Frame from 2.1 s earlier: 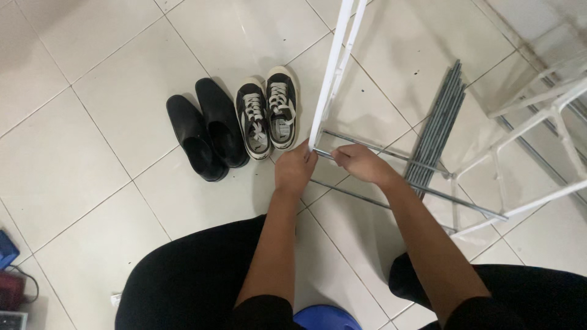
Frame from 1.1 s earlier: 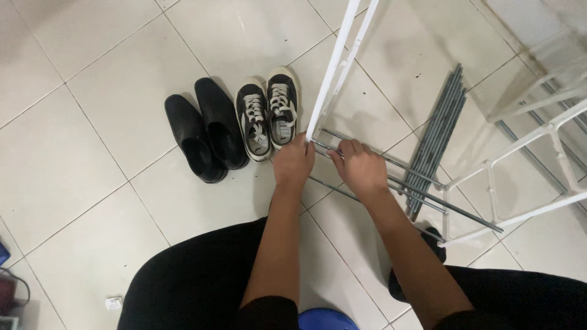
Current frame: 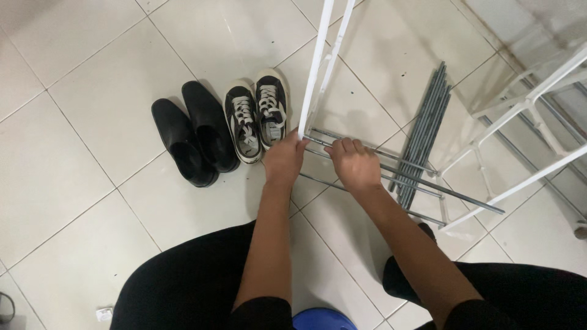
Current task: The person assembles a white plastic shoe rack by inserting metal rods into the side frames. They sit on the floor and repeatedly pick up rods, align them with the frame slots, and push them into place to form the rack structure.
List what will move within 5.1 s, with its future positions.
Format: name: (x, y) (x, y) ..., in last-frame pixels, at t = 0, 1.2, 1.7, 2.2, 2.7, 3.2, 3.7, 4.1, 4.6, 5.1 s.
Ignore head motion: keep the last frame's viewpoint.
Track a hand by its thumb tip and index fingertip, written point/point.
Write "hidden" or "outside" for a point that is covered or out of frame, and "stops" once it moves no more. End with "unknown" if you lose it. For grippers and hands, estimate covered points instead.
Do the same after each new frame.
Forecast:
white plastic shoe rack: (393, 151) (387, 142) (387, 141) (387, 134) (388, 143) (384, 134) (385, 131) (377, 134) (374, 124) (372, 130)
gray metal rod: (404, 175) (408, 155) (404, 166) (398, 166) (392, 173) (398, 162) (398, 155) (379, 152) (377, 129) (375, 135)
left hand: (306, 141)/(301, 135) (306, 139)/(301, 135) (300, 142)/(292, 140) (290, 140)/(284, 143) (290, 142)/(284, 144) (293, 140)/(289, 137) (294, 138)/(290, 133) (290, 139)/(284, 135) (421, 177)/(444, 151) (451, 156)/(440, 150)
right hand: (326, 147)/(339, 150) (323, 142)/(332, 143) (368, 165)/(384, 158) (352, 157)/(366, 160) (342, 153)/(351, 164) (346, 149)/(359, 154) (355, 150)/(372, 143) (502, 153)/(498, 150) (487, 151)/(465, 165) (493, 158)/(474, 171)

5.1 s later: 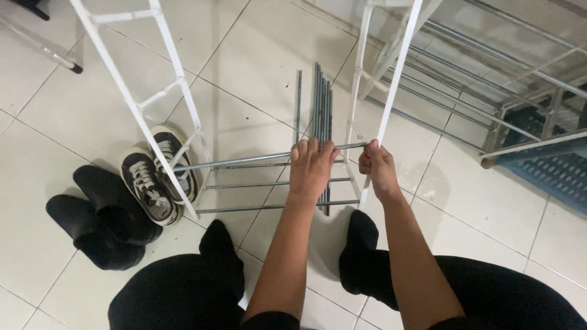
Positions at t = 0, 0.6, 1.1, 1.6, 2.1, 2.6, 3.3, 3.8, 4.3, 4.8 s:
white plastic shoe rack: (275, 151) (274, 151) (275, 155) (285, 144) (280, 141) (281, 128) (282, 128) (290, 124) stops
gray metal rod: (272, 157) (271, 161) (271, 165) (282, 157) (279, 161) (282, 157) (288, 157) (292, 154) stops
gray metal rod: hidden hidden hidden hidden hidden hidden hidden (326, 161) (336, 186) (398, 218)
left hand: (338, 152)/(329, 150) (343, 156)/(333, 153) (343, 158)/(334, 154) (206, 172)/(168, 175) (208, 169)/(189, 165) (211, 169)/(186, 158) (224, 165)/(195, 160) (287, 198)/(267, 185) (315, 221)/(319, 195) (314, 199)/(316, 175)
right hand: (376, 140)/(369, 156) (366, 141)/(364, 146) (361, 143)/(364, 145) (369, 134)/(374, 138) (373, 140)/(377, 138) (375, 134)/(379, 133) (357, 157)/(373, 144) (320, 201)/(330, 205) (332, 234)/(341, 241) (455, 235)/(447, 235)

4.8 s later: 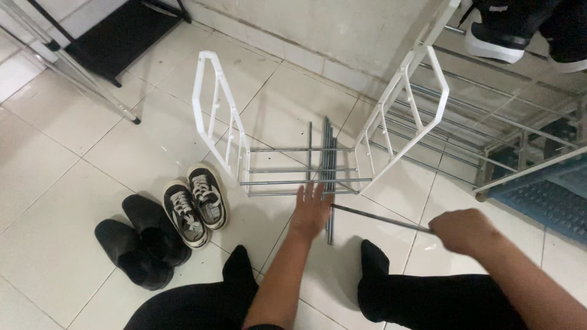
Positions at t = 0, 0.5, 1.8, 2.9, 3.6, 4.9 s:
white plastic shoe rack: (307, 156) (313, 159) (317, 189) (310, 195) (310, 196) (308, 191)
gray metal rod: (306, 182) (318, 188) (312, 204) stops
gray metal rod: (399, 223) (348, 171) (327, 190) (319, 186) (320, 186) (312, 190)
left hand: (330, 209)/(331, 190) (268, 172)/(260, 159) (245, 197)/(236, 191) (245, 187)/(239, 183) (247, 181)/(240, 186) (255, 176)/(235, 185)
right hand: (446, 232)/(440, 235) (372, 174)/(386, 175) (343, 195)/(343, 190) (322, 190)/(340, 193) (321, 189)/(336, 191) (361, 189)/(365, 196)

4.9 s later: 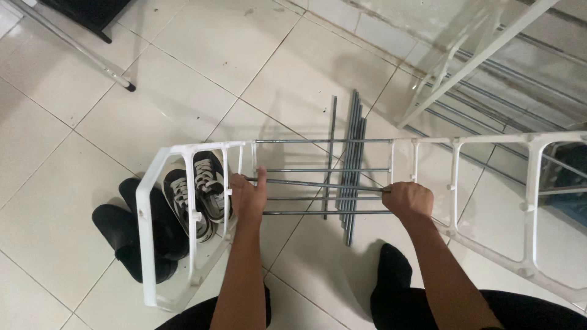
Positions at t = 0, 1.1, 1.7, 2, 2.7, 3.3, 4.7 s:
white plastic shoe rack: (326, 182) (331, 177) (331, 181) (330, 181) (326, 174) (326, 169) (325, 167)
gray metal rod: (332, 186) (332, 176) (331, 181) (331, 181) (336, 167) (332, 164) (327, 165)
left hand: (264, 170)/(241, 178) (259, 172)/(243, 180) (289, 182)/(235, 173) (326, 186)/(308, 159) (384, 181)/(369, 174) (386, 174)/(371, 171) (261, 170)/(236, 183)
right hand: (392, 189)/(397, 198) (405, 165)/(406, 178) (394, 174)/(413, 174) (400, 171)/(414, 169) (405, 166)/(398, 171) (397, 162)/(399, 173) (388, 163)/(398, 170)

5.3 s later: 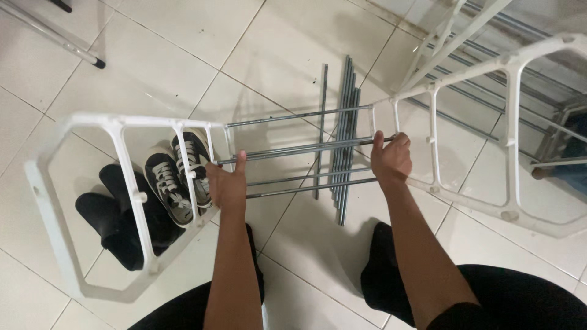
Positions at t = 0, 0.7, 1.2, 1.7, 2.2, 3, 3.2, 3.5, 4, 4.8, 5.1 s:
white plastic shoe rack: (305, 154) (305, 147) (307, 134) (304, 125) stops
gray metal rod: (307, 178) (306, 180) (308, 171) (309, 160) stops
gray metal rod: (305, 150) (302, 145) (306, 134) (303, 123) stops
gray metal rod: (321, 131) (321, 131) (321, 131) (321, 131) (321, 131) (321, 131) (321, 131) (320, 133) (318, 180) (385, 187) (404, 127)
left hand: (246, 153)/(213, 166) (253, 149)/(211, 159) (245, 138)/(212, 129) (283, 172)/(269, 148) (294, 194)/(285, 160) (294, 202)/(289, 176) (297, 201)/(271, 177) (291, 212)/(276, 186) (290, 219)/(286, 195) (306, 211)/(309, 185) (284, 168)/(287, 155)
right hand: (376, 136)/(396, 139) (354, 139)/(382, 136) (360, 137)/(384, 133) (350, 160)/(369, 138) (355, 177)/(366, 159) (313, 179)/(314, 165) (308, 200)/(310, 185) (314, 197)/(317, 191) (314, 234)/(326, 217) (434, 208)/(443, 202) (462, 143)/(466, 135)

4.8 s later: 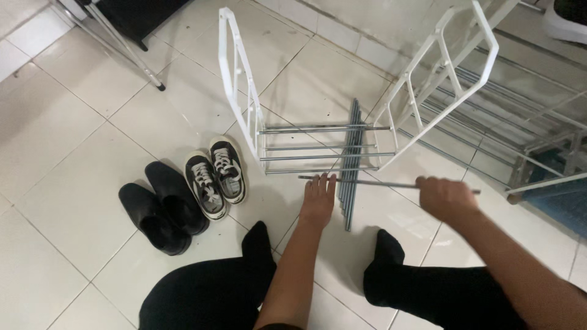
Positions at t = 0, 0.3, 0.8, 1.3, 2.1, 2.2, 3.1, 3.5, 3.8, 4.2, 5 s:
white plastic shoe rack: (326, 134) (326, 134) (328, 145) (331, 147) (338, 171) (338, 173) (334, 187) (335, 189) (338, 188) (343, 185) (344, 185)
gray metal rod: (327, 157) (327, 157) (332, 166) (333, 171) (339, 179) (336, 178) (326, 184) (326, 185) (330, 186) (333, 181) (338, 182)
gray metal rod: (325, 130) (325, 130) (327, 140) (332, 143) (338, 166) (338, 168) (325, 156) (326, 150) (326, 151) (331, 143) (331, 143)
gray metal rod: (389, 184) (404, 133) (382, 120) (392, 149) (396, 185) (395, 190) (334, 153) (337, 155) (342, 163) stops
left hand: (325, 200)/(330, 178) (319, 150)/(321, 142) (276, 161)/(269, 146) (280, 173)/(270, 153) (266, 169)/(259, 147) (267, 172)/(258, 150) (247, 180)/(242, 164) (252, 180)/(246, 172) (257, 181)/(249, 177) (256, 181)/(250, 176) (257, 182)/(247, 184)
right hand: (426, 192)/(433, 191) (439, 129)/(442, 128) (409, 135)/(410, 129) (412, 168)/(422, 160) (424, 215)/(430, 209) (422, 219)/(429, 216) (346, 161)/(353, 155) (340, 156)/(353, 162) (347, 163)/(361, 168) (346, 164)/(361, 168) (343, 166)/(355, 167)

